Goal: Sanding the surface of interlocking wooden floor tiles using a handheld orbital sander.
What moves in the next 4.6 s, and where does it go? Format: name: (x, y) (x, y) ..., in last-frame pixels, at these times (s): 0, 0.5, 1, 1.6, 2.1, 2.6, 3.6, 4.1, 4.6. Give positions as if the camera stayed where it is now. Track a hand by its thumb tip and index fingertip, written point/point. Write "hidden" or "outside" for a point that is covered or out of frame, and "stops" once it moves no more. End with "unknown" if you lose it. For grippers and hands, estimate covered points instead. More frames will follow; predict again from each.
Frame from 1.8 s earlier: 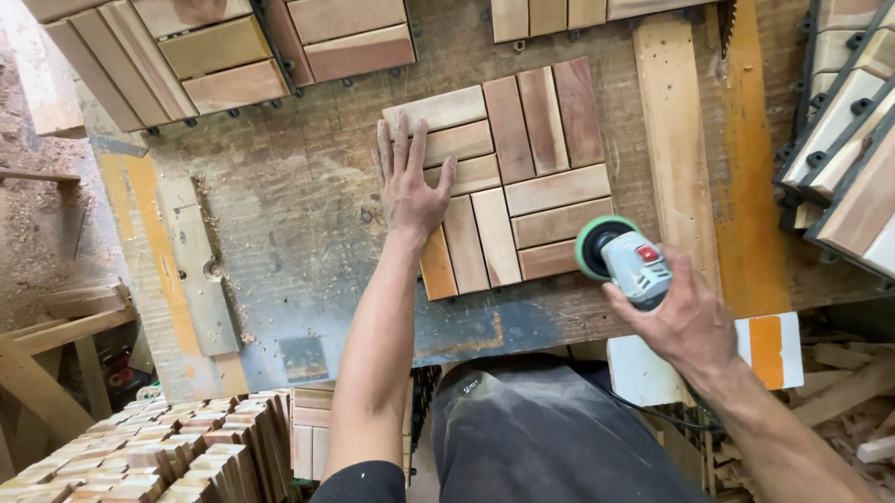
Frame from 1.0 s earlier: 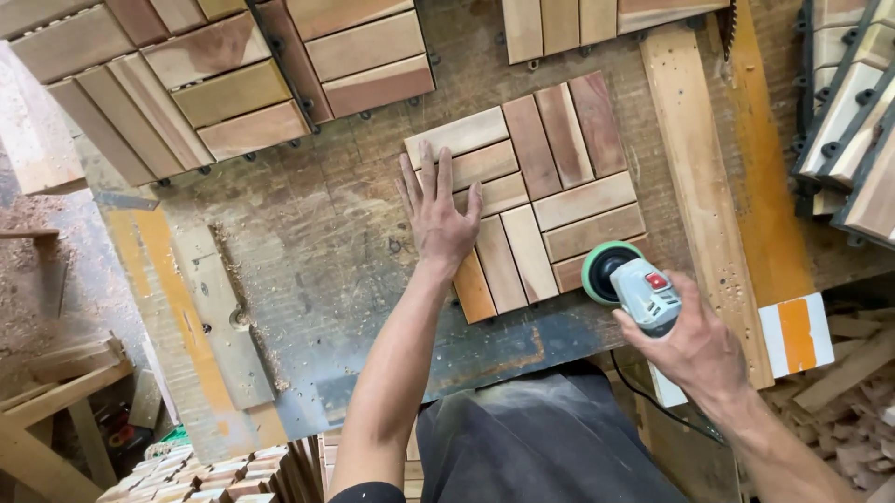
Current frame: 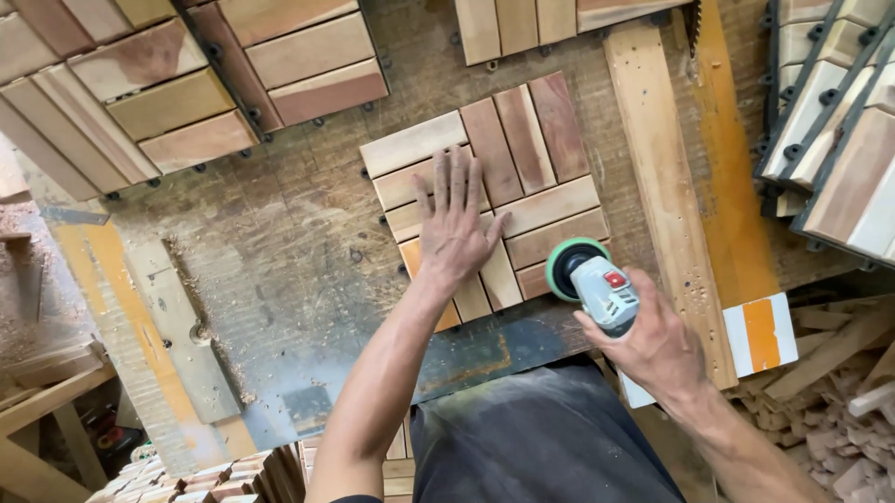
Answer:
handheld sander with green pad: (598, 289) (609, 300) (636, 277) (628, 282) (644, 279) (642, 273) (685, 264) (576, 262) (643, 235)
left hand: (510, 214)/(477, 160) (585, 216)/(593, 153) (596, 197)/(606, 162) (596, 195)/(605, 160) (566, 197)/(588, 165) (547, 251)/(547, 198) (594, 330)/(598, 254) (527, 309)/(479, 243) (543, 319)/(504, 241)
right hand: (587, 319)/(628, 268) (585, 333)/(641, 288) (607, 308)/(671, 267) (601, 312)/(661, 270) (614, 307)/(682, 268) (611, 302)/(675, 262) (650, 280)/(720, 247) (553, 301)/(605, 242) (611, 259)/(678, 220)

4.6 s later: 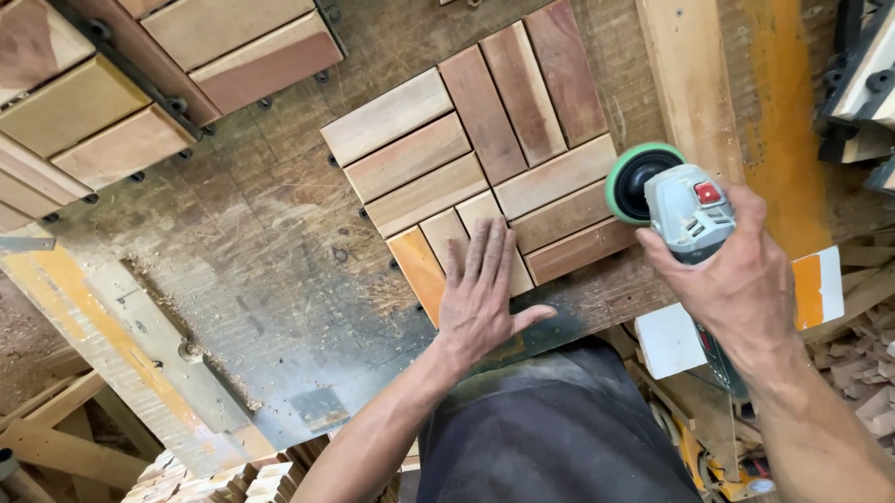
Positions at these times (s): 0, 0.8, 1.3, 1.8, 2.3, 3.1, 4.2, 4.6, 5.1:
handheld sander with green pad: (682, 215) (610, 210) (585, 198) (658, 166) (649, 169) (684, 186) (636, 255) (657, 269) (656, 263)
left hand: (562, 314)/(512, 231) (529, 306)/(477, 243) (531, 299)/(474, 235) (529, 292)/(475, 232) (525, 293)/(473, 235) (522, 289)/(475, 234) (514, 299)/(467, 243) stops
right hand: (641, 246)/(728, 193) (581, 255)/(651, 184) (561, 241)/(624, 170) (615, 198)/(704, 142) (609, 204)/(696, 157) (644, 218)/(729, 174) (608, 298)/(673, 233) (620, 312)/(695, 249) (621, 304)/(696, 239)

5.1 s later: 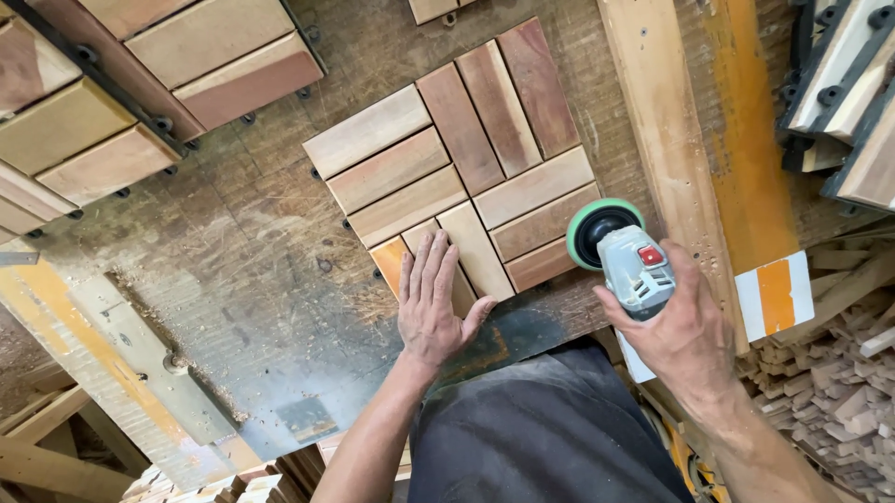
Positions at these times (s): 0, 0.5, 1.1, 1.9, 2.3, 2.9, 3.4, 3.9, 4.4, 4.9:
handheld sander with green pad: (631, 267) (648, 262) (652, 271) (593, 282) (646, 262) (641, 264) (557, 304) (610, 270) (697, 246) (708, 265)
left hand: (497, 297)/(454, 247) (502, 296)/(460, 244) (506, 173)/(497, 115) (493, 164)/(493, 117) (492, 162)/(493, 116) (494, 163)/(494, 116) (490, 162)/(497, 117) (491, 162)/(495, 118) (564, 307)/(563, 254) (579, 312)/(570, 251)
right hand: (598, 307)/(668, 243) (612, 298)/(689, 243) (614, 306)/(694, 254) (573, 323)/(627, 262) (611, 302)/(688, 244) (611, 303)/(678, 245) (538, 349)/(590, 285) (584, 308)/(648, 249) (664, 281)/(743, 232) (666, 299)/(747, 249)

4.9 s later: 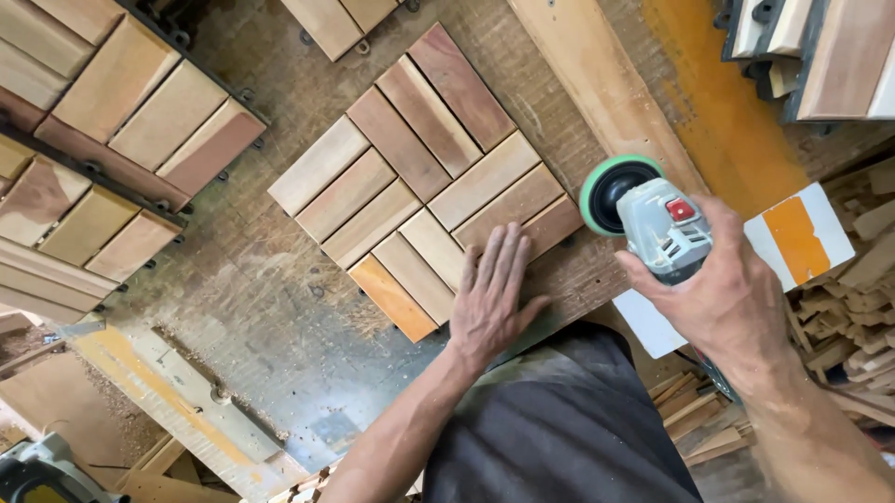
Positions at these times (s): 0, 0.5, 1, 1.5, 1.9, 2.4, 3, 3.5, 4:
handheld sander with green pad: (659, 226) (500, 269) (543, 218) (537, 190) (445, 226) (510, 163) (510, 156) (498, 270) (594, 203)
left hand: (555, 296)/(526, 238) (430, 275)/(396, 232) (462, 269)/(412, 221) (501, 316)/(469, 266) (459, 309)/(400, 275) (515, 302)/(501, 248) (447, 284)/(419, 254) (411, 228)/(377, 193) (411, 227)/(376, 194)
right hand: (621, 270)/(699, 202) (492, 319)/(523, 243) (530, 270)/(576, 184) (509, 234)/(567, 165) (440, 273)/(469, 192) (490, 211)/(542, 131) (494, 201)/(541, 124) (494, 314)/(522, 245) (561, 235)/(630, 180)

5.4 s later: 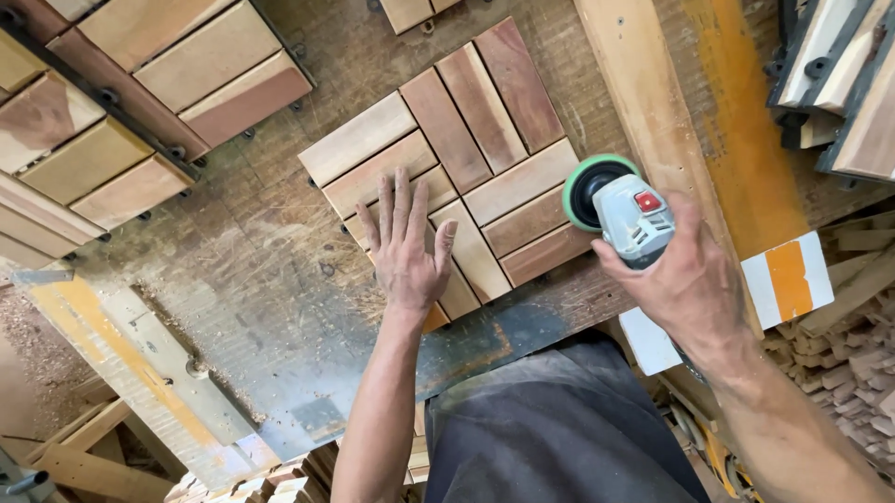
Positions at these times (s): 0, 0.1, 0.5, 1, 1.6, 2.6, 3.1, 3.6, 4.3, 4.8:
handheld sander with green pad: (628, 217) (611, 224) (615, 220) (584, 226) (663, 199) (562, 229) (550, 250) (550, 247) (581, 283) (603, 274)
wooden floor tile with one orange slat: (457, 189) (457, 189) (457, 189) (457, 189) (457, 189) (446, 250) (441, 222) (444, 202) (497, 204) (494, 189)
left hand: (452, 222)/(423, 180) (451, 223)/(423, 180) (454, 222)/(423, 179) (455, 223)/(425, 179) (467, 200)/(451, 141) (447, 311)/(360, 310) (410, 250)/(339, 233) (412, 223)/(334, 188) (498, 141)/(431, 110) (497, 140)/(450, 92)
right hand: (597, 261)/(666, 195) (584, 266)/(648, 202) (588, 262)/(650, 203) (563, 267)/(621, 202) (631, 234)/(704, 179) (561, 276)/(558, 204) (552, 294)/(535, 235) (546, 292)/(538, 225) (576, 328)/(571, 272) (584, 316)/(604, 260)

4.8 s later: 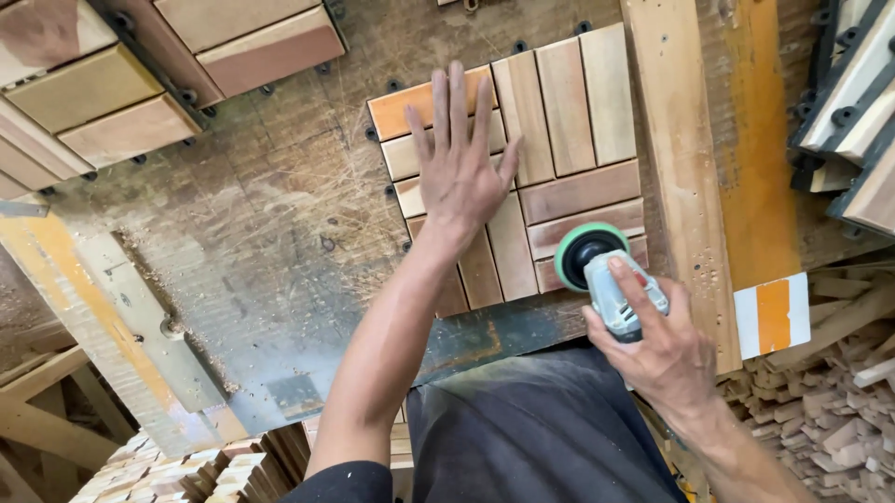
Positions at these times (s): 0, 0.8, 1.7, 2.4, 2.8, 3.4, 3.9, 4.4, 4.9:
handheld sander with green pad: (613, 284) (604, 293) (561, 276) (650, 243) (667, 224) (590, 207) (564, 206) (557, 206) (639, 200)
left hand: (524, 135)/(486, 78) (529, 305)/(482, 223) (523, 298)/(475, 213) (517, 284)/(471, 214) (515, 281)/(472, 213) (508, 275)/(469, 214) (505, 274)/(463, 215) (506, 274)/(463, 214) (547, 270)/(500, 189)
right hand: (586, 323)/(617, 270) (579, 334)/(610, 279) (537, 316)/(554, 257) (621, 272)/(658, 216) (632, 244)/(683, 183) (563, 234)/(594, 175) (538, 232)/(564, 176) (529, 236)/(552, 176) (608, 224)/(645, 167)

